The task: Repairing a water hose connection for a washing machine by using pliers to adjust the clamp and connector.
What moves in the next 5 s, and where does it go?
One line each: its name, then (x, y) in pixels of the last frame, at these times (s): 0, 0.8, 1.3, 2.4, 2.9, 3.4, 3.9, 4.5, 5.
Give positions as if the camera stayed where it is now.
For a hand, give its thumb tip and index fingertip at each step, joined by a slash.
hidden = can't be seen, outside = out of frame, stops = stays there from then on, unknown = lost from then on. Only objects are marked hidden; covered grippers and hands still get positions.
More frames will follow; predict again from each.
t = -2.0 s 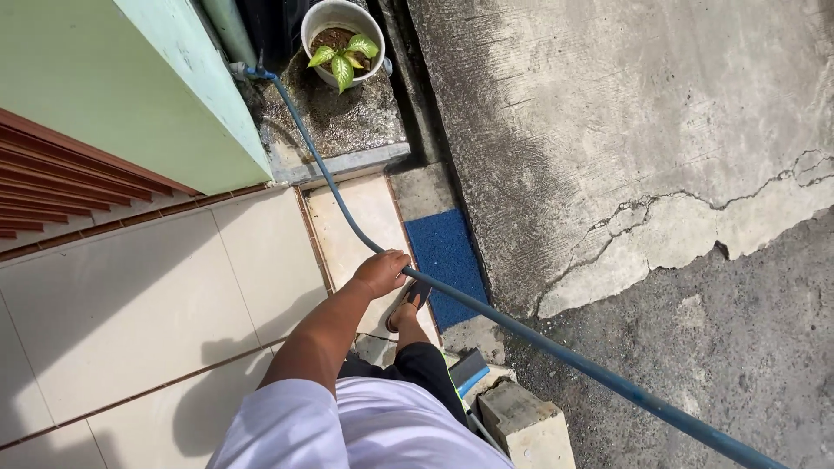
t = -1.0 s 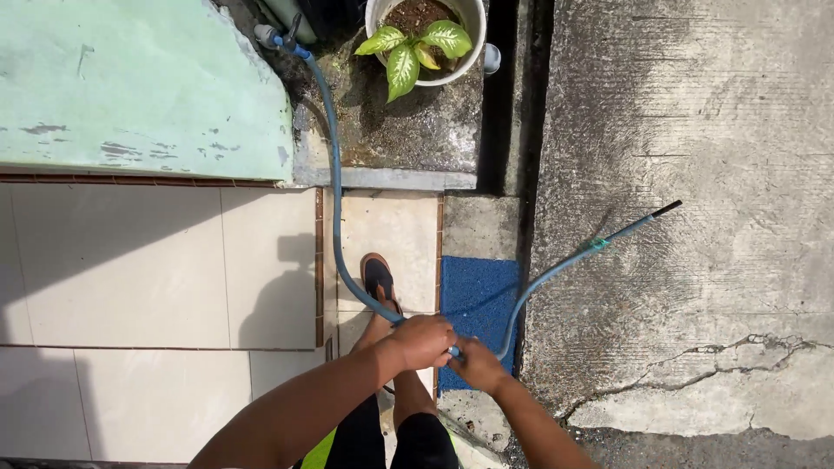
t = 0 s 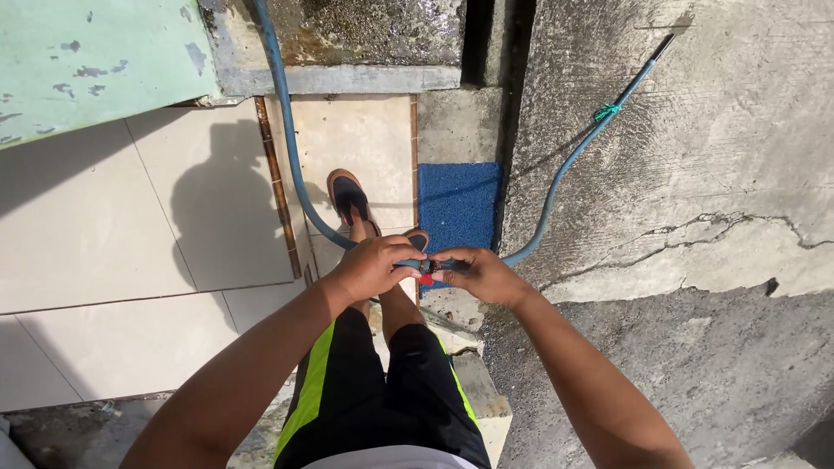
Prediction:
blue garden hose: (407, 263) (399, 261) (366, 287) (535, 345) (461, 284) outside outside (585, 462) outside
metal hose clamp with red key: (429, 271) (434, 267) (508, 289) (743, 401) outside outside outside outside outside
left hand: (417, 272)/(423, 257) (400, 268)/(404, 253) (343, 290)/(349, 276) (552, 375)/(524, 350) (449, 317)/(435, 276) outside outside (660, 448)/(656, 429) outside
right hand: (431, 278)/(430, 258) (437, 277)/(432, 256) (508, 299)/(504, 279) (736, 411)/(736, 389) outside outside outside (702, 448)/(697, 444) outside

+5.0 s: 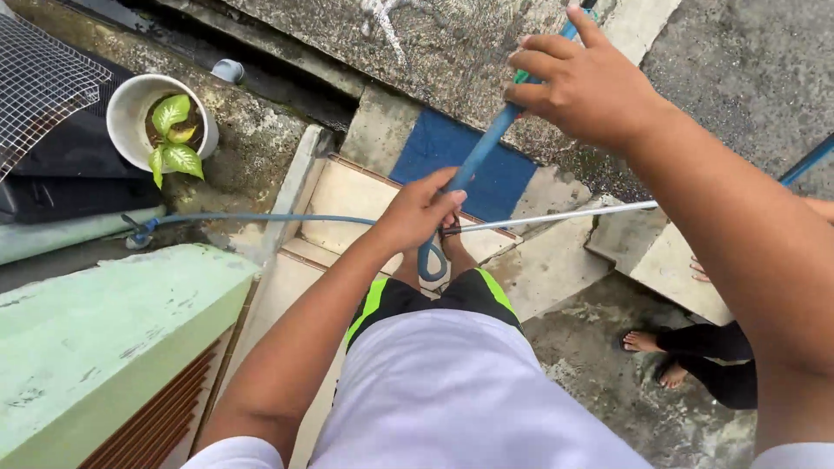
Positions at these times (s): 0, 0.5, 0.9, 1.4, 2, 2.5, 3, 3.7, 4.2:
blue garden hose: (464, 175) (442, 165) (464, 172) (458, 165) (456, 150) (546, 183) (544, 211) (599, 207) (641, 152)
metal hose clamp with red key: (519, 109) (543, 109) (567, 108) (617, 90) (672, 143) (721, 192) (731, 236) (806, 277) (803, 385)
left hand: (461, 195)/(470, 179) (440, 185)/(457, 164) (474, 189)/(487, 166) (506, 168)/(508, 156) (492, 164)/(495, 169) (607, 204)/(602, 187) (624, 240)/(618, 223) (677, 250)/(686, 228) (710, 201)/(711, 179)
right hand: (525, 109)/(519, 94) (518, 71)/(520, 66) (566, 117)/(560, 94) (615, 101)/(620, 84) (696, 111)/(704, 93) (732, 199)/(716, 172) (734, 245)/(729, 220) (780, 280)/(801, 256) (788, 396)/(824, 381)

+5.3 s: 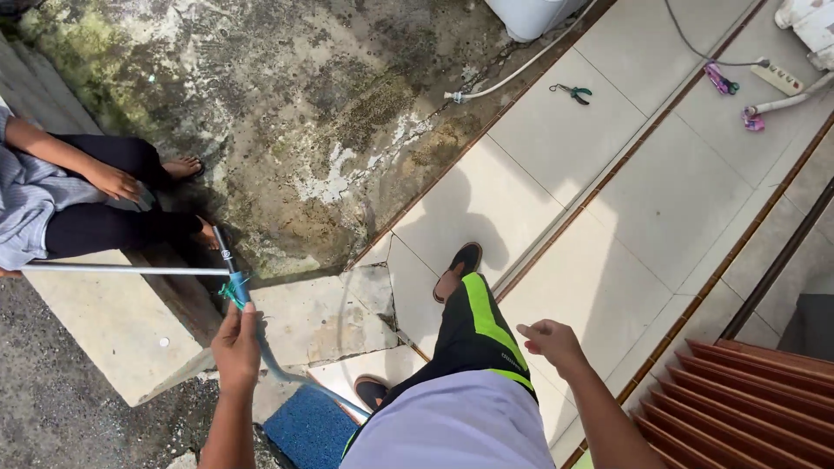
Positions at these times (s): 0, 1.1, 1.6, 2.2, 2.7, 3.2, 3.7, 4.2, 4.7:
blue garden hose: (268, 358) (417, 109) stops
metal hose clamp with red key: hidden (631, 65) outside (525, 45) (478, 95) (463, 82) (459, 14) (467, 14) (479, 22)
white plastic hose connector: (450, 95) (450, 95) (450, 95) (450, 95) (449, 97) (456, 71) (482, 0) outside outside
white inlet hose with blue end: (524, 66) (524, 66) (524, 66) (524, 66) (519, 81) (524, 59) (546, 15) (544, 14) (542, 7)
left hand: (249, 308)/(256, 306) (572, 60)/(561, 46) outside outside (481, 95)/(472, 98) (470, 77)/(459, 82) (460, 14)/(454, 12) (467, 15)/(463, 14) (475, 19)/(474, 20)
right hand: (519, 326)/(532, 337) (628, 75)/(632, 75) outside (567, 40)/(561, 40) (464, 104)/(461, 98) (467, 77)/(462, 77) (494, 8)/(485, 10) (490, 10)/(484, 9) (493, 13)/outside

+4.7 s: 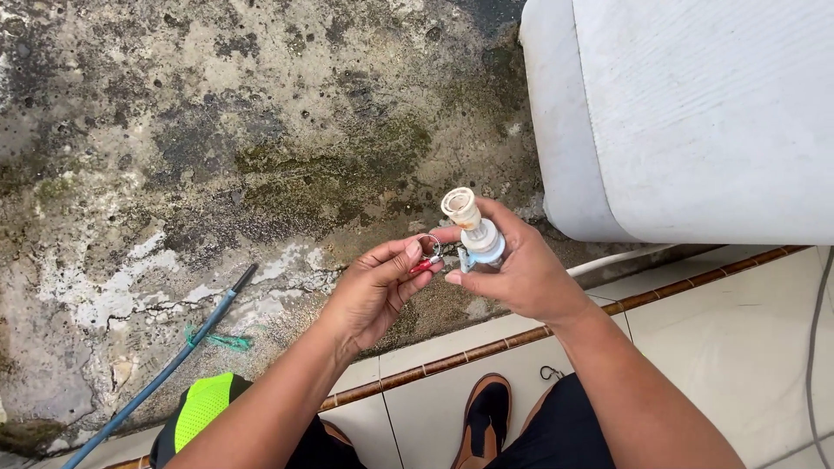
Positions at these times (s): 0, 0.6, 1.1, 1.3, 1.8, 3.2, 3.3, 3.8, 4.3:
metal hose clamp with red key: (427, 253) (444, 270) (394, 239) (394, 241) (391, 253) (384, 274) (385, 274) (399, 291) (408, 306)
white plastic hose connector: (467, 216) (479, 223) (455, 226) (428, 240) (410, 263) (408, 271) (410, 273) (415, 291) (417, 300)
white inlet hose with blue end: (606, 261) (607, 260) (608, 270) (610, 283) (616, 293) (608, 270) (603, 267) (560, 259) (542, 251)
left hand: (417, 246)/(426, 236) (440, 267)/(448, 252) (379, 243)/(396, 216) (381, 252)/(392, 217) (391, 273)/(386, 224) (387, 289)/(391, 241) (388, 291)/(392, 247) (401, 311)/(406, 279) (410, 329)/(414, 299)
right hand: (453, 281)/(451, 207) (453, 282)/(452, 230) (478, 252)/(457, 231) (460, 255)/(436, 243) (438, 268)/(414, 260) (446, 284)/(415, 257) (445, 286)/(414, 259) (434, 305)/(407, 272) (438, 313)/(423, 286)

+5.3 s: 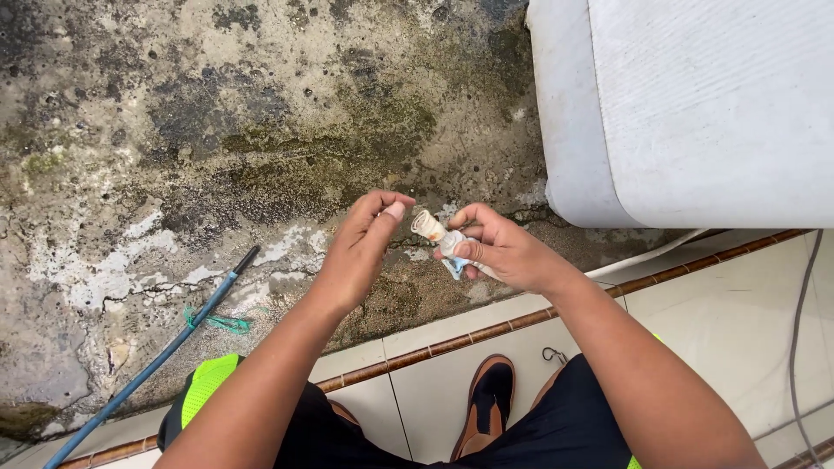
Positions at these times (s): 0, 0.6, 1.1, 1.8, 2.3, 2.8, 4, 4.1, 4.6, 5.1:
metal hose clamp with red key: hidden (389, 218) (387, 219) hidden hidden (342, 203) (409, 217) (403, 205) (401, 202) (414, 198)
white plastic hose connector: (434, 231) (418, 209) (417, 212) (366, 184) (489, 184) (464, 191) (446, 189) (455, 180) (434, 207) (441, 208)
white inlet hose with blue end: (625, 263) (608, 270) (607, 281) (576, 255) stops
left hand: (403, 224)/(409, 207) (427, 226)/(416, 208) (422, 210)/(415, 212) (379, 198)/(363, 176) (337, 192)/(311, 162) (360, 202)/(343, 173) (412, 232)/(399, 198) (407, 227)/(395, 193) (404, 221)/(397, 191) (409, 213)/(405, 193)
right hand: (449, 247)/(443, 233) (432, 260)/(442, 214) (442, 251)/(445, 227) (440, 249)/(447, 203) (470, 192)/(477, 173) (471, 209)/(474, 185) (438, 207)/(435, 185) (443, 202)/(441, 183) (439, 220)/(435, 196) (434, 215)/(431, 188)

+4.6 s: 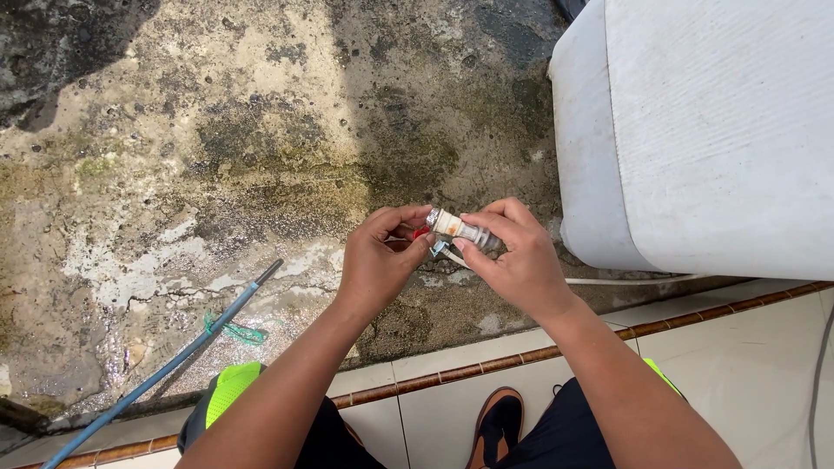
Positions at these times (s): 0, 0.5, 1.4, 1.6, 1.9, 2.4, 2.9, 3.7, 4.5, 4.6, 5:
metal hose clamp with red key: (429, 223) (442, 219) (431, 220) (431, 218) (429, 215) (293, 171) (319, 160) (320, 152) (318, 30) (321, 12) outside
white plastic hose connector: (460, 229) (469, 228) (485, 231) (489, 230) (476, 234) (440, 1) outside outside outside stops
left hand: (430, 240)/(426, 212) (437, 233)/(434, 214) (435, 234)/(410, 200) (436, 233)/(411, 199) (434, 231)/(408, 198) (305, 166)/(285, 171) (327, 160)/(308, 162) (331, 161)/(300, 154) (323, 40)/(279, 26) (322, 22)/(281, 13) outside
right hand: (464, 241)/(462, 219) (460, 236)/(459, 211) (468, 241)/(476, 215) (475, 238)/(478, 216) (467, 244)/(469, 220) outside/(477, 4) outside outside (414, 29)/outside (438, 115)/(460, 59) (475, 267)/(484, 229)

